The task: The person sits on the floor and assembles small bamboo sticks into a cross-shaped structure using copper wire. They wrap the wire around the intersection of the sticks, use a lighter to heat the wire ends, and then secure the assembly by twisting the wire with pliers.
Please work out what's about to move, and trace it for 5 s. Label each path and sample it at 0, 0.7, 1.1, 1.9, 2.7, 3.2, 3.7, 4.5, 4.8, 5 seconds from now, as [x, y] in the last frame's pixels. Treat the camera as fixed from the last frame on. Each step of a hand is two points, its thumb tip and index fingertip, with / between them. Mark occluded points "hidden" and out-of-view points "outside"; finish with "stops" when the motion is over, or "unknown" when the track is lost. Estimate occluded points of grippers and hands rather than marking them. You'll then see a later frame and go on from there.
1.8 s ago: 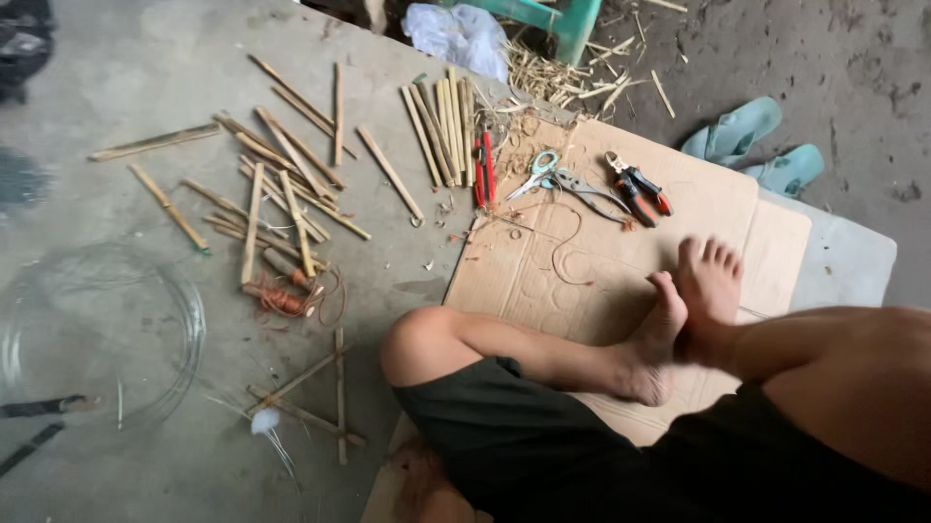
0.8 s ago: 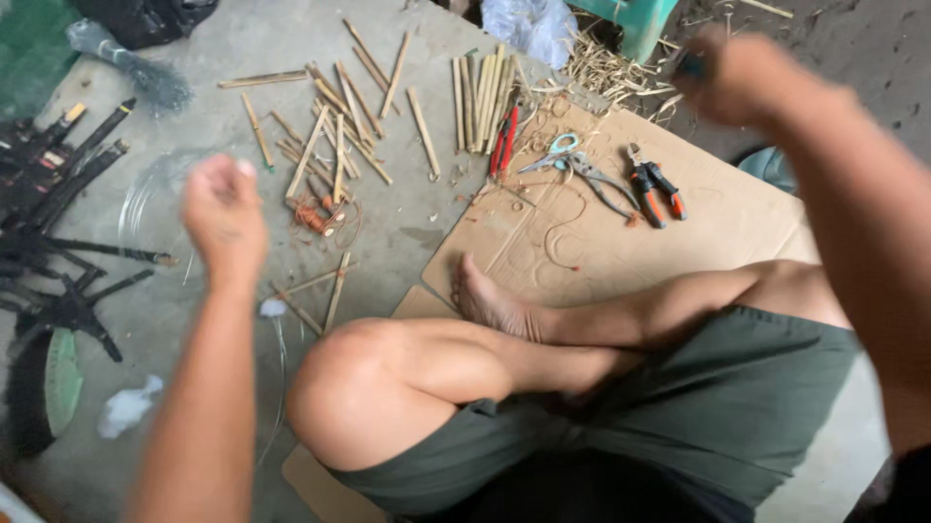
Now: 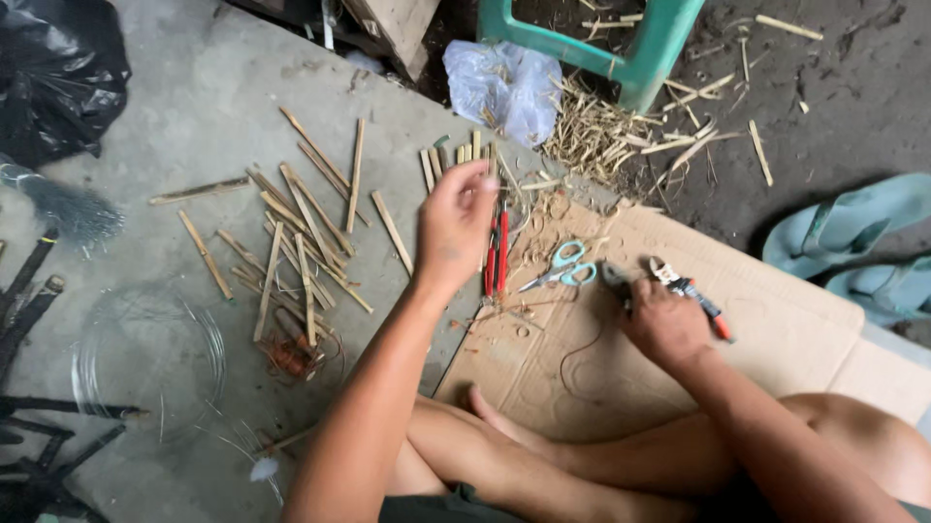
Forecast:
blue lighter: [618, 288] [606, 307] [610, 290] hidden [623, 285] stops
flat pale bamboo stick: [393, 232] [393, 232] [381, 232] [392, 247] [390, 243] [399, 238] [383, 240] [388, 246] [391, 248] [390, 255]
dark greenish bamboo stick: [438, 166] [438, 166] [438, 166] [438, 166] [438, 166] [438, 166] [438, 166] [437, 195] [462, 229] [458, 259]
slightly curved tan bamboo stick: [428, 174] [428, 174] [428, 174] [428, 174] [428, 174] [409, 208] [410, 239] stops
left hand: [488, 183]/[482, 166] [364, 249]/[364, 244] [407, 260]/[387, 261] [411, 270]/[404, 248] [396, 244]/[397, 240] [403, 238]/[403, 234] [390, 241]/[390, 237] [394, 241]/[390, 243] [394, 241]/[395, 245] [405, 244]/[393, 249]
right hand: [621, 307]/[643, 289] [607, 319]/[618, 297] [606, 296]/[620, 269] [586, 303]/[587, 291] [454, 240]/[475, 225] [456, 250]/[475, 248] [447, 283]/[462, 289] [459, 240]/[467, 246] [490, 283]/[485, 287] [484, 308]/[483, 308]

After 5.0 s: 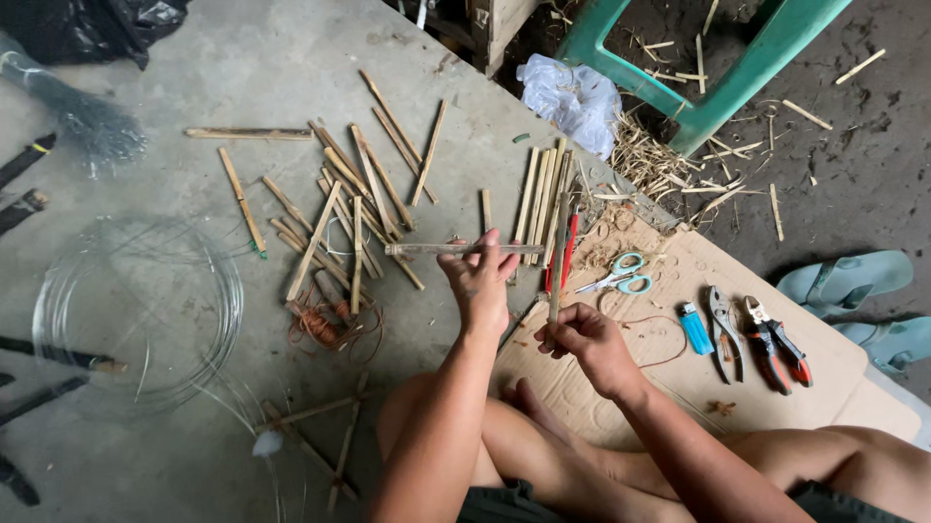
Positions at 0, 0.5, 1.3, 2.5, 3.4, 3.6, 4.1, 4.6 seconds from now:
flat pale bamboo stick: [465, 248] [463, 269] [558, 317] [613, 337] [616, 289] stops
dark greenish bamboo stick: [557, 270] [548, 298] [637, 347] [676, 387] [639, 332] [638, 333] stops
left hand: [487, 241]/[470, 243] [509, 255]/[486, 253] [613, 324]/[587, 302] [617, 342]/[615, 332] [604, 308]/[605, 305] stops
right hand: [556, 324]/[553, 324] [555, 340]/[550, 353] [597, 393]/[585, 382] [641, 326]/[635, 305] [615, 313]/[604, 306] [615, 312]/[603, 307] stops

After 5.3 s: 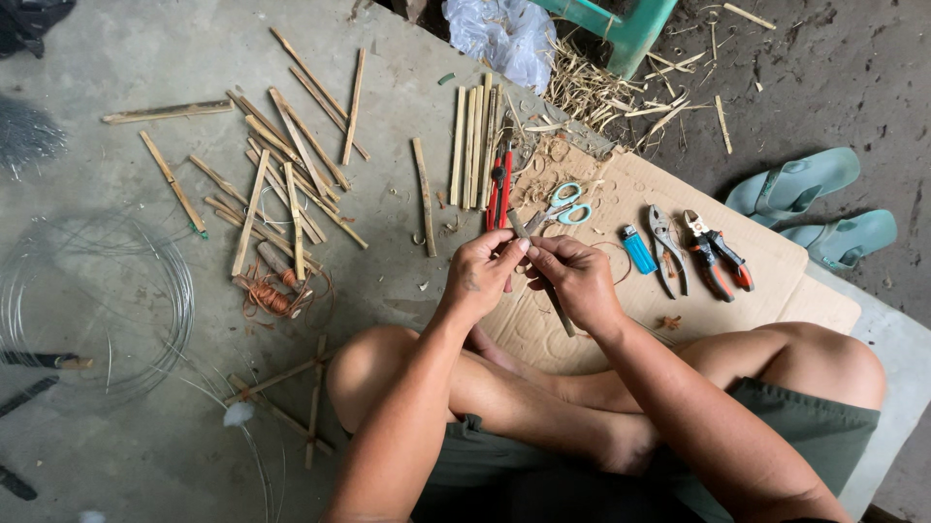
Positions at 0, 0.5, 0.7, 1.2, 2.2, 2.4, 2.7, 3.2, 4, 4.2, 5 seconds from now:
flat pale bamboo stick: [532, 227] [505, 220] [519, 228] [524, 230] [533, 271] [540, 284] [534, 277] [551, 260] [523, 311] [518, 308] [534, 337]
dark greenish bamboo stick: [543, 273] [516, 266] [523, 275] [525, 280] [554, 311] [559, 320] [557, 313] [544, 297] [561, 342] [557, 337] [575, 374]
piece of copper wire: [627, 261] [627, 261] [627, 261] [627, 261] [562, 237] [535, 268] [544, 257] [553, 274] [575, 306] [570, 298] [694, 392]
left hand: [525, 244]/[524, 242] [499, 235]/[499, 237] [510, 243]/[507, 246] [513, 245]/[508, 249] [552, 277]/[540, 238] [557, 282]/[549, 235] [554, 279]/[555, 272] [546, 267]/[528, 261] [572, 314]/[561, 309] [568, 309]/[555, 304] [597, 353]/[580, 337]
right hand: [534, 251]/[526, 245] [609, 243]/[608, 229] [585, 262]/[584, 245] [652, 226]/[662, 214] [593, 222]/[583, 220] [574, 237]/[564, 234] [578, 235]/[569, 233] [572, 264]/[569, 266] [563, 274]/[558, 270] [557, 286]/[554, 288] [601, 304]/[589, 300]

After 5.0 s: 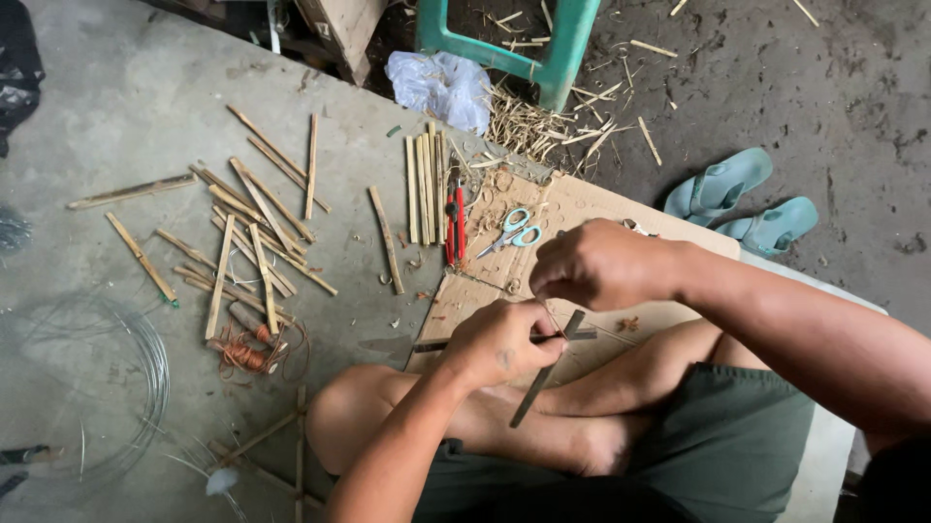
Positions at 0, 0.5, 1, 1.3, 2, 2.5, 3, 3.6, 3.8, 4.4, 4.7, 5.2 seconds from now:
flat pale bamboo stick: [505, 340] [481, 309] [524, 359] [506, 340] [535, 354] [487, 316] [542, 366] [523, 355] [505, 344] [498, 319] [507, 297] [543, 242]
dark greenish bamboo stick: [547, 369] [526, 333] [569, 391] [552, 370] [578, 395] [532, 341] [572, 415] [566, 389] [549, 374] [545, 336] [546, 315] [545, 271]
piece of copper wire: [553, 320] [549, 312] [571, 335] [554, 317] [582, 331] [554, 317] [595, 367] [563, 324] [569, 322] [563, 291] [555, 286] [543, 270]
left hand: [563, 345]/[548, 334] [535, 311]/[516, 304] [586, 366]/[568, 357] [561, 340]/[542, 331] [596, 363]/[578, 355] [543, 313]/[524, 311] [598, 381]/[580, 369] [578, 354]/[558, 350] [561, 340]/[538, 338] [549, 299]/[529, 303] [542, 277]/[524, 284] [541, 255]/[527, 269]
right hand: [557, 299]/[546, 297] [566, 325]/[562, 331] [575, 312]/[567, 312] [566, 319]/[556, 319] [582, 308]/[573, 302] [582, 340]/[578, 342] [611, 362]/[611, 354] [586, 331]/[587, 338] [592, 317]/[590, 320] [586, 307]/[579, 301] [577, 302]/[572, 299] [555, 299]/[553, 295]

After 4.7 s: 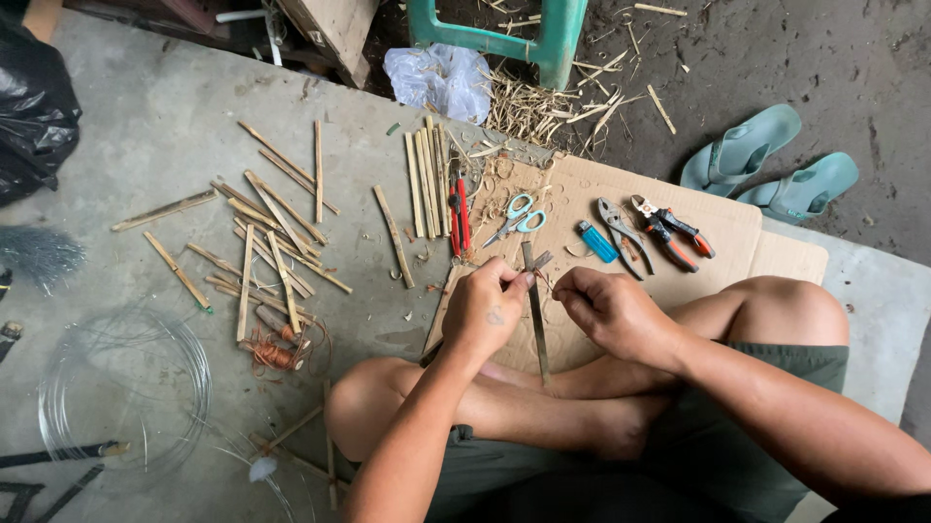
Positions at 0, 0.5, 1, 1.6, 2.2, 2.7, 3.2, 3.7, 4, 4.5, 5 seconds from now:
flat pale bamboo stick: [498, 298] [532, 242] [529, 236] [497, 302] [484, 299] [483, 318] [518, 356] [500, 322] [515, 297] [520, 280] [512, 220]
dark greenish bamboo stick: [537, 314] [536, 271] [532, 266] [542, 319] [531, 313] [523, 332] [554, 398] [550, 340] [554, 332] [567, 324] [528, 255]
piece of copper wire: [544, 285] [531, 269] [525, 272] [565, 255] [548, 294] [550, 301] [578, 351] [572, 309] [574, 277] [552, 271] [515, 270]
left hand: [530, 276]/[514, 284] [529, 254]/[518, 269] [521, 248]/[514, 264] [537, 283]/[522, 289] [525, 274]/[509, 283] [539, 303]/[527, 303] [580, 371]/[561, 366] [557, 309]/[541, 309] [546, 290]/[536, 295] [537, 271]/[532, 276] [519, 228]/[509, 241]
right hand: [567, 299]/[563, 297] [545, 297]/[544, 293] [534, 299]/[534, 293] [592, 238]/[592, 244] [571, 298]/[571, 305] [579, 321]/[567, 310] [581, 337]/[579, 338] [606, 334]/[600, 322] [609, 281]/[605, 285] [567, 277]/[554, 282] [527, 298]/[524, 301]

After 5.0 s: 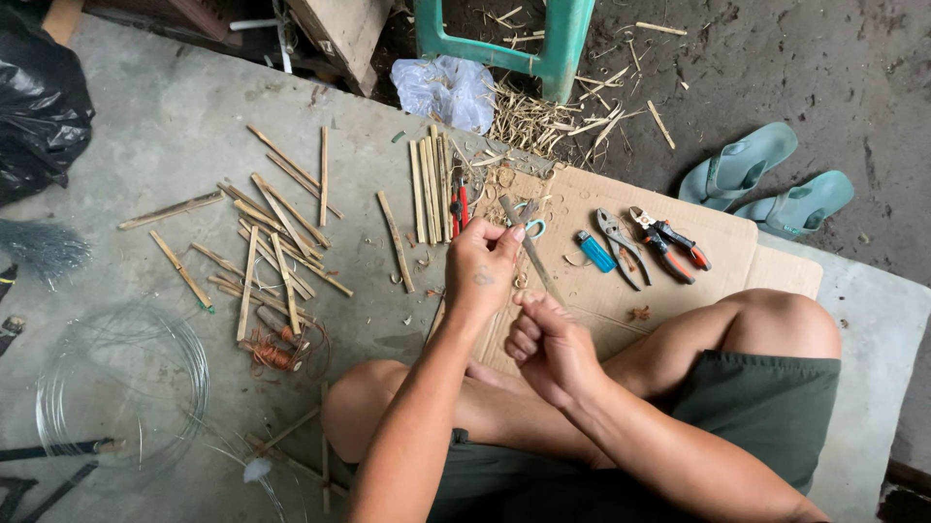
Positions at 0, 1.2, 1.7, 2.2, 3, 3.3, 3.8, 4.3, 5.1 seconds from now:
flat pale bamboo stick: [516, 222] [534, 313] [509, 304] [503, 313] [492, 316] [483, 322] [488, 320] [492, 311] hidden
dark greenish bamboo stick: [532, 257] [563, 366] [554, 334] [548, 320] [545, 324] [541, 324] [538, 329] [548, 321] [546, 311]
piece of copper wire: [519, 272] [555, 304] [541, 294] [544, 282] [528, 286] [524, 288] [522, 288] [525, 271] [531, 266]
left hand: [524, 231]/[513, 244] [547, 313]/[539, 313] [539, 298]/[527, 298] [540, 289]/[529, 292] [520, 291]/[517, 289] [513, 289]/[515, 287] [523, 287]/[515, 273] [525, 286]/[518, 264] [526, 265]/[521, 252]
right hand: [530, 300]/[527, 303] [580, 278]/[573, 288] [550, 297]/[542, 302] [555, 292]/[561, 289] [537, 285]/[538, 286] [536, 289]/[535, 278] [529, 291]/[531, 289] [533, 281]/[529, 264] [537, 271]/[538, 267]

